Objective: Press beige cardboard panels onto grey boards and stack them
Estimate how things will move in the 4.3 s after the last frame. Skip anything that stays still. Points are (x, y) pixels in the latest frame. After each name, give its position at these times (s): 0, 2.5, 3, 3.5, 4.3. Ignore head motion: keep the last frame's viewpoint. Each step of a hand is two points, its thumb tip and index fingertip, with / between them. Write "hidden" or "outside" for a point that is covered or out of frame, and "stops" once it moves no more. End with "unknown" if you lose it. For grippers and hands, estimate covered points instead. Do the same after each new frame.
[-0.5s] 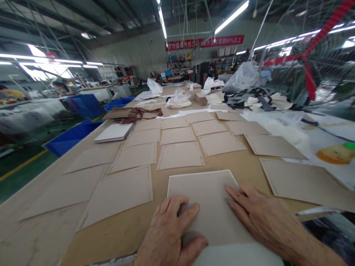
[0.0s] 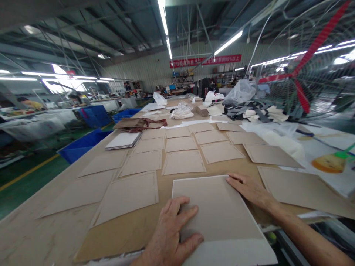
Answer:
beige cardboard panel on grey board: (211, 211) outside outside outside outside
left hand: (197, 236)/(198, 210) outside (29, 220)/(14, 215) (20, 224)/(6, 223) unknown

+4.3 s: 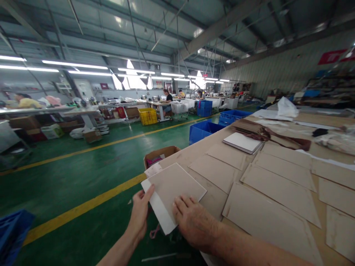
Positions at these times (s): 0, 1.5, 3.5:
beige cardboard panel on grey board: (175, 191) (159, 200) (231, 179)
beige cardboard panel: (214, 171) (218, 165) hidden
right hand: (179, 227)/(172, 206) (198, 174)/(200, 169) unknown

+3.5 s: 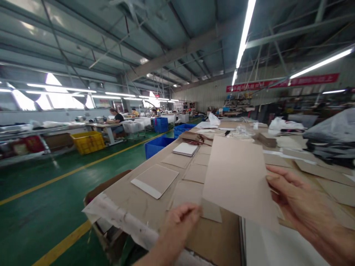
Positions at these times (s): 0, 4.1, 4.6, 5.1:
beige cardboard panel: hidden (302, 253) (303, 257) (302, 262)
left hand: (194, 206)/(194, 208) (253, 229)/(253, 223) (251, 228)/(251, 228) (282, 265)/(286, 255)

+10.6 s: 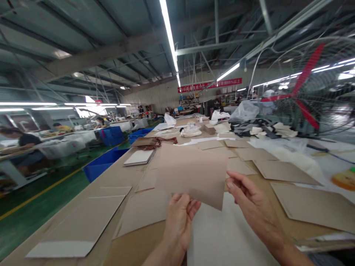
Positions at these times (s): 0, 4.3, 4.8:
beige cardboard panel: (192, 174) (222, 216) (223, 226)
left hand: (191, 196)/(184, 200) (192, 211)/(192, 204) (196, 213)/(203, 202)

